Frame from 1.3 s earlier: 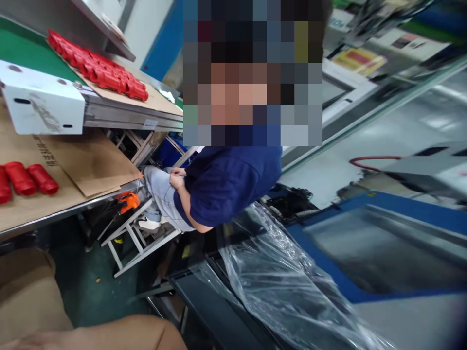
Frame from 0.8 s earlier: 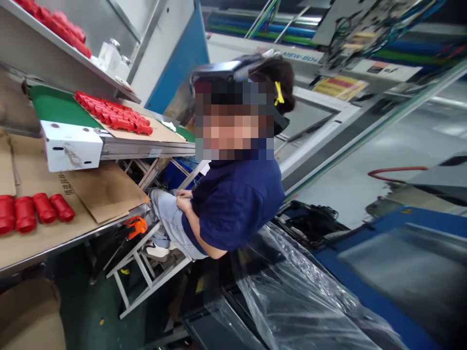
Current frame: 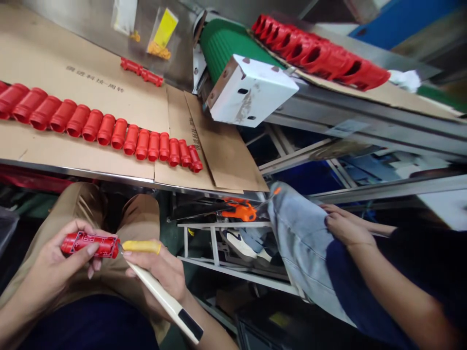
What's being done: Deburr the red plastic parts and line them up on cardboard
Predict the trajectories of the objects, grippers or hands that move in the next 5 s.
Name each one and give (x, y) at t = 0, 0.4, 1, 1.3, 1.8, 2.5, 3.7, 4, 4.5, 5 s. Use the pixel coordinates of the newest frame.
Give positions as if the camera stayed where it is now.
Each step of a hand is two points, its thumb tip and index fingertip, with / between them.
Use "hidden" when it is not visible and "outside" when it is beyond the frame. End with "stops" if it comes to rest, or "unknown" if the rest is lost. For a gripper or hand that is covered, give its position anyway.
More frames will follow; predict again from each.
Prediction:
cream-handled utility knife: (165, 298) (163, 291) (167, 287) (174, 262) (172, 289) (173, 319) (173, 264) (173, 264) (179, 267) (176, 258)
red plastic tube part: (91, 245) (91, 247) (97, 251) (95, 253) (95, 255) (97, 262) (97, 265) (96, 264) (97, 259) (95, 259)
left hand: (105, 238)/(92, 236) (104, 238)/(92, 238) (109, 241)/(101, 245) (109, 245)/(99, 243) (107, 246)/(96, 245) (106, 249)/(103, 246) (110, 253)/(97, 249) (111, 253)/(96, 248) (110, 250)/(97, 243) (108, 249)/(97, 243)
right hand: (128, 271)/(122, 258) (127, 268)/(121, 256) (125, 271)/(121, 259) (137, 272)/(132, 260) (130, 276)/(125, 267) (128, 293)/(121, 281) (135, 267)/(130, 266) (135, 266)/(130, 267) (138, 272)/(132, 266) (141, 267)/(135, 259)

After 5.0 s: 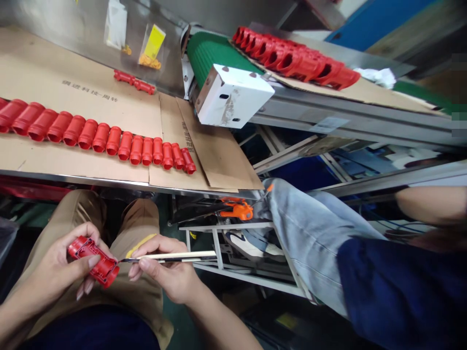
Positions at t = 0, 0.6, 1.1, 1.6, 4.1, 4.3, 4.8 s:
cream-handled utility knife: (171, 257) (154, 319) (184, 280) (154, 268) hidden (225, 215) (165, 240)
red plastic tube part: (93, 261) (91, 255) (92, 256) (91, 263) hidden hidden outside
red plastic tube part: (124, 77) (124, 77) (124, 77) (124, 77) (146, 13) (131, 150) (110, 235)
left hand: (105, 249)/(95, 246) (104, 242)/(96, 241) (103, 245)/(93, 244) (105, 254)/(91, 250) (151, 49)/(145, 53) (123, 133)/(127, 131) (92, 222)/(86, 243)
right hand: (136, 265)/(132, 259) (119, 295)/(114, 279) (140, 258)/(133, 256) (114, 258)/(113, 264) unknown

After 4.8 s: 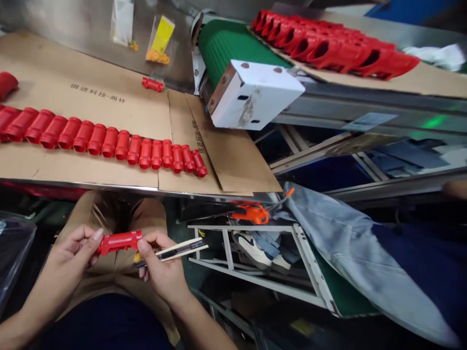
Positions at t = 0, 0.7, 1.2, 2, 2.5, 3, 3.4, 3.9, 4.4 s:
cream-handled utility knife: (175, 252) (166, 291) (173, 319) (161, 321) (163, 318) (180, 327) (169, 315) (171, 317) (176, 313)
red plastic tube part: (120, 242) (114, 248) (107, 244) (112, 259) (113, 259) (111, 250) (105, 250) stops
left hand: (102, 232)/(97, 251) (106, 234)/(104, 237) (106, 235)/(107, 224) (118, 243)/(131, 236) (121, 244)/(131, 237) (112, 237)/(118, 227) (110, 253)/(95, 241) stops
right hand: (139, 238)/(140, 251) (128, 263)/(125, 270) (132, 287)/(127, 271) (113, 307)/(104, 299) (114, 304)/(112, 299) (126, 307)/(121, 303) (134, 279)/(132, 271) (136, 283)/(133, 275) (137, 282)/(135, 275)

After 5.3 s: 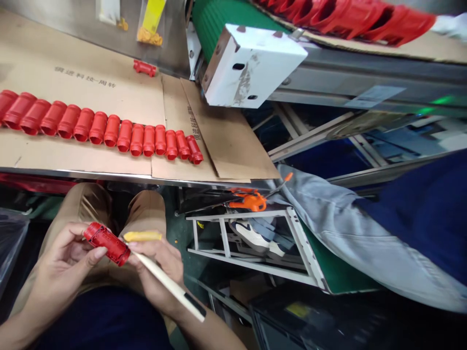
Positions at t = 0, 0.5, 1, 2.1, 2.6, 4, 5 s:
cream-handled utility knife: (169, 285) (155, 297) (157, 295) (166, 302) (164, 301) (147, 309) hidden
red plastic tube part: (107, 244) (106, 244) (106, 245) (89, 241) (89, 246) (91, 252) outside
left hand: (104, 242)/(95, 236) (108, 248)/(100, 243) (106, 248)/(99, 241) (99, 239)/(94, 227) (102, 245)/(93, 234) (106, 254)/(95, 243) outside
right hand: (130, 260)/(128, 252) (118, 262)/(114, 253) (118, 266)/(116, 256) (123, 270)/(117, 255) (120, 269)/(115, 253) (124, 264)/(114, 254) unknown

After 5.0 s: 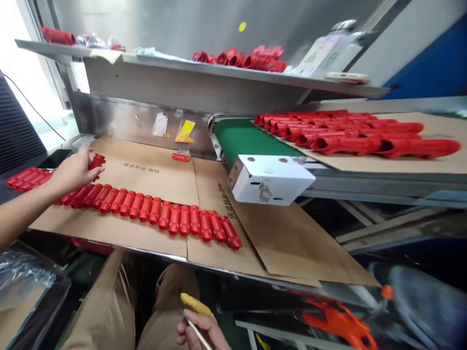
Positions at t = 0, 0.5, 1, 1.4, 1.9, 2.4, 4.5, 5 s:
cream-handled utility knife: hidden hidden hidden (251, 346) outside outside outside (164, 71)
red plastic tube part: (97, 161) hidden hidden hidden (95, 173) stops
red plastic tube part: (181, 157) (181, 157) (170, 201) (151, 282) (127, 342) (129, 341) hidden hidden
left hand: (104, 168)/(95, 164) (136, 157)/(123, 151) unknown

